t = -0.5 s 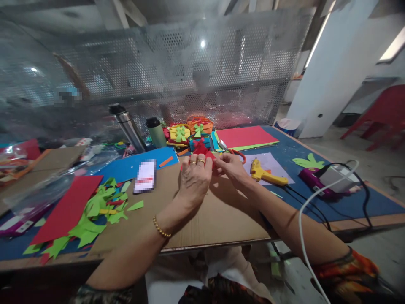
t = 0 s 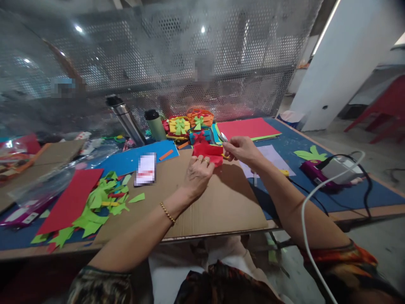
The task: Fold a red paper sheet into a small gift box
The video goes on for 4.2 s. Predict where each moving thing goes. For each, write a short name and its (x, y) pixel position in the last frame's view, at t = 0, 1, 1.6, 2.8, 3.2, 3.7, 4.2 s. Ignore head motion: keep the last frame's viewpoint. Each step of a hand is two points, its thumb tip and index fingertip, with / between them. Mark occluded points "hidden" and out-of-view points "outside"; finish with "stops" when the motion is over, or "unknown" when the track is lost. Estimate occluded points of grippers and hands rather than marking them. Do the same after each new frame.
right hand: (218, 144)/(226, 152) (220, 157)/(223, 159) (215, 155)/(217, 160) (214, 160)/(221, 164) (216, 161)/(218, 159) (216, 161)/(222, 150) (221, 161)/(220, 161)

